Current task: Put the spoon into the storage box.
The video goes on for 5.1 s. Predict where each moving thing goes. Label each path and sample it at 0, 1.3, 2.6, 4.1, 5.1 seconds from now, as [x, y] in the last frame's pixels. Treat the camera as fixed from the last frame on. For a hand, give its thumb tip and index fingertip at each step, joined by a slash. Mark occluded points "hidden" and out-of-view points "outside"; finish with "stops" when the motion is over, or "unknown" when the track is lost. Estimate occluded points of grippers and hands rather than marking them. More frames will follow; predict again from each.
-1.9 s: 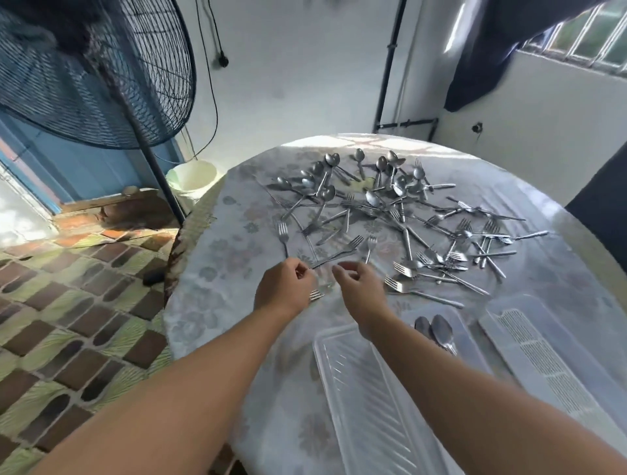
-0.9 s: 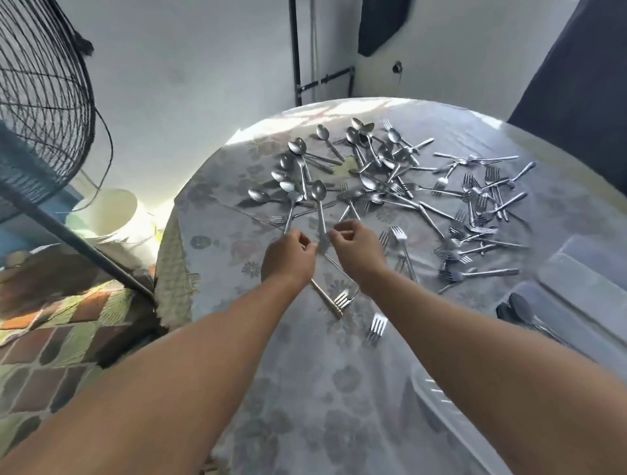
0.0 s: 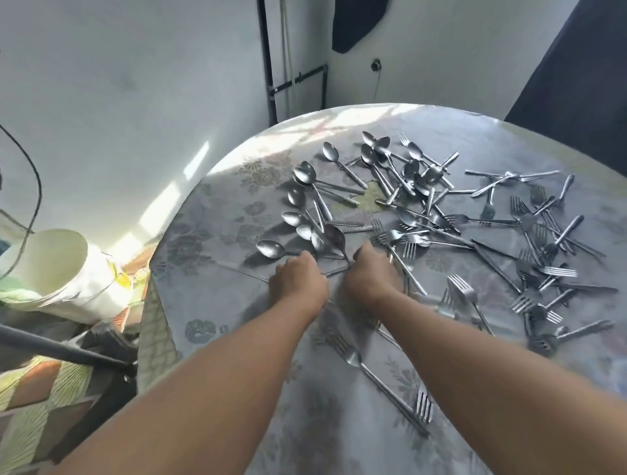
metal spoon: [279, 251] [274, 231] [341, 226] outside hidden
metal spoon: [339, 245] [333, 213] [363, 244] outside hidden
metal spoon: [303, 208] [308, 206] [346, 207] outside hidden
left hand: [315, 271]/[307, 266] [290, 255]/[268, 252] [352, 251]/[358, 254] outside outside
right hand: [365, 269]/[359, 262] [332, 235]/[332, 236] [366, 277]/[364, 276] outside outside

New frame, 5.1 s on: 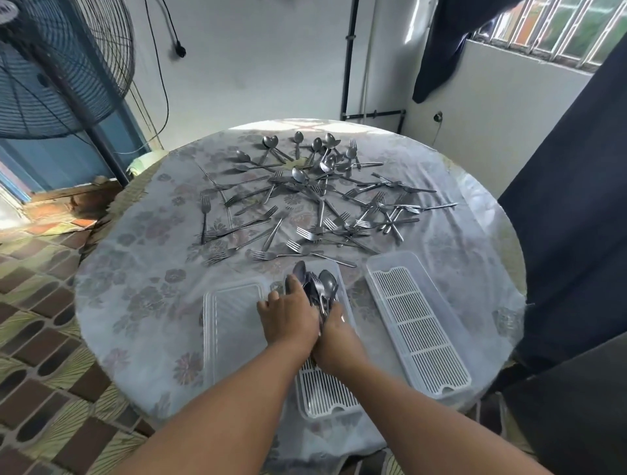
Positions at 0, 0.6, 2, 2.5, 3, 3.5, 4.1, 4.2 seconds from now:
metal fork: hidden [308, 286] [382, 285] stops
left hand: [309, 301]/[289, 276] [301, 314]/[304, 307] [332, 303]/[325, 292] [327, 320]/[316, 296] [321, 320]/[302, 299] [323, 325]/[309, 283] [320, 310]/[313, 287] [315, 306]/[311, 286]
right hand: [316, 336]/[336, 302] [322, 324]/[326, 310] [399, 307]/[393, 313] [334, 304]/[331, 295] [326, 321]/[329, 298] [324, 321]/[322, 283] [321, 317]/[311, 284] [322, 316]/[310, 282]

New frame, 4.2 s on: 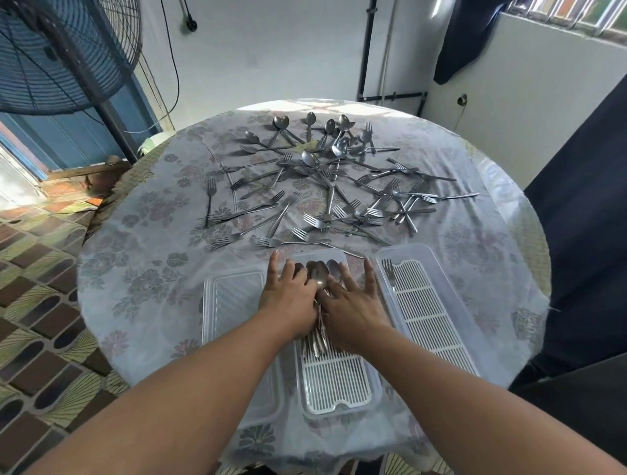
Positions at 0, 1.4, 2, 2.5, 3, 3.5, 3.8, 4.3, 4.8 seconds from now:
metal spoon: [260, 149] [260, 149] [260, 149] [260, 149] [260, 149] [268, 152] [259, 154] [246, 144] [248, 144]
metal spoon: hidden hidden hidden hidden [289, 158] [296, 158] [298, 159] [269, 128] hidden
left hand: [319, 297]/[316, 276] [195, 191]/[197, 201] [207, 162]/[205, 172] [246, 149]/[246, 154] [265, 155]/[268, 156] [250, 156]/[266, 147] [251, 147]/[259, 143] [256, 150]/[256, 152] [240, 148]/[238, 143]
right hand: [325, 308]/[314, 272] [230, 197]/[237, 196] [224, 164]/[229, 165] [251, 148]/[257, 149] [289, 156]/[301, 159] [290, 156]/[304, 152] [290, 161]/[302, 159] [269, 127]/[273, 123] [268, 149]/[270, 152]

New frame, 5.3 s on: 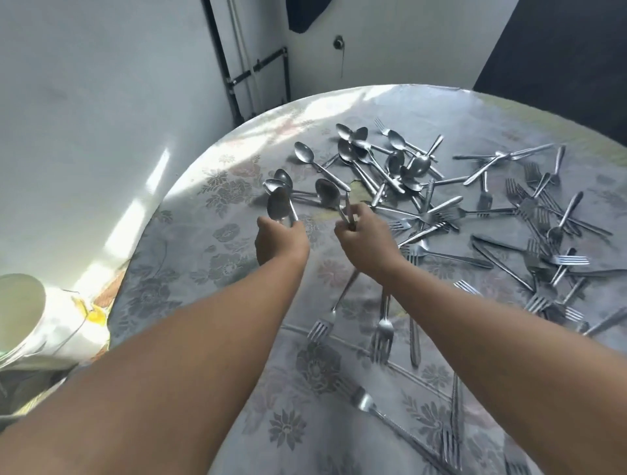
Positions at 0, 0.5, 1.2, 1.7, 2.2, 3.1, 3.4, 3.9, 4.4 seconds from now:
metal spoon: [280, 211] [292, 202] [301, 202] [281, 204] [285, 216] [449, 352] [482, 386] outside outside
metal spoon: [335, 202] [405, 199] [368, 195] [333, 193] [320, 194] [552, 336] [553, 367] outside hidden
metal spoon: [287, 191] [291, 183] [283, 195] [281, 177] [289, 192] [438, 330] [473, 356] outside outside
left hand: [292, 221]/[280, 225] [301, 221]/[291, 225] [309, 213]/[300, 220] [287, 214]/[289, 215] [293, 220]/[296, 226] [466, 374]/[478, 364] [501, 413]/[512, 404] outside outside
right hand: [339, 221]/[342, 216] [408, 218]/[409, 224] [368, 214]/[371, 213] [355, 212]/[343, 207] [346, 203]/[340, 206] [546, 351]/[546, 378] [574, 398]/[564, 422] outside outside

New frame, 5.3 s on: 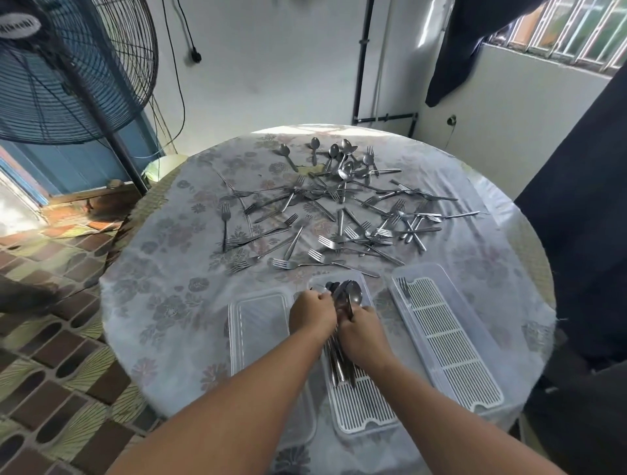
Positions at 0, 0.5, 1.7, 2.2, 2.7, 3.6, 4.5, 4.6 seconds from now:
left hand: [324, 290]/[326, 309] [334, 295]/[336, 300] [339, 322]/[328, 283] [333, 311]/[333, 290] [287, 252]/[289, 253] [231, 171]/[231, 176] [273, 166]/[276, 170] [277, 169]/[284, 170]
right hand: [344, 315]/[336, 324] [350, 294]/[347, 295] [339, 320]/[332, 298] [345, 320]/[343, 285] [301, 258]/[304, 249] [247, 172]/[251, 177] [300, 182]/[303, 186] [310, 191]/[313, 193]

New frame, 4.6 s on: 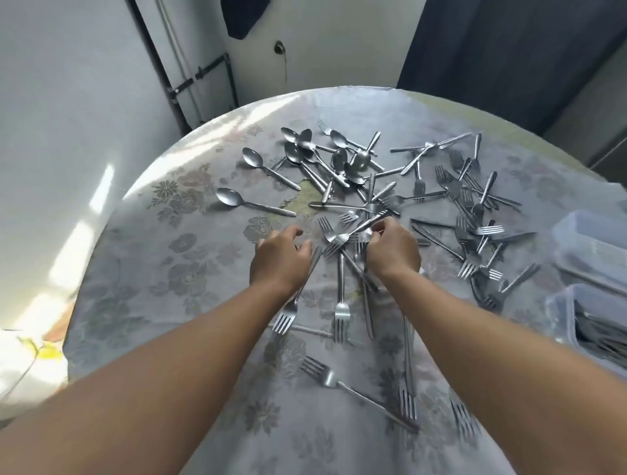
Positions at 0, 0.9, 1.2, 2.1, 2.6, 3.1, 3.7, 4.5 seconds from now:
metal spoon: [245, 203] [253, 207] [264, 209] [268, 173] hidden hidden hidden [275, 218]
metal spoon: [265, 167] [265, 167] [265, 167] [265, 167] [267, 170] [247, 190] [251, 179] [252, 174]
metal spoon: [370, 186] [359, 177] [358, 183] [314, 173] [302, 174] [297, 180] [283, 145] [283, 166]
left hand: [306, 237]/[300, 230] [303, 236]/[288, 238] [268, 241]/[253, 220] [263, 189]/[273, 187] [292, 185]/[291, 188] [284, 190]/[273, 181] [258, 197]/[244, 184] [251, 193]/[251, 194]
right hand: [376, 232]/[375, 232] [368, 231]/[381, 221] [373, 202]/[371, 196] [307, 181]/[318, 166] [315, 176]/[311, 178] [316, 180]/[312, 183] [299, 161]/[301, 152] [298, 178]/[302, 183]

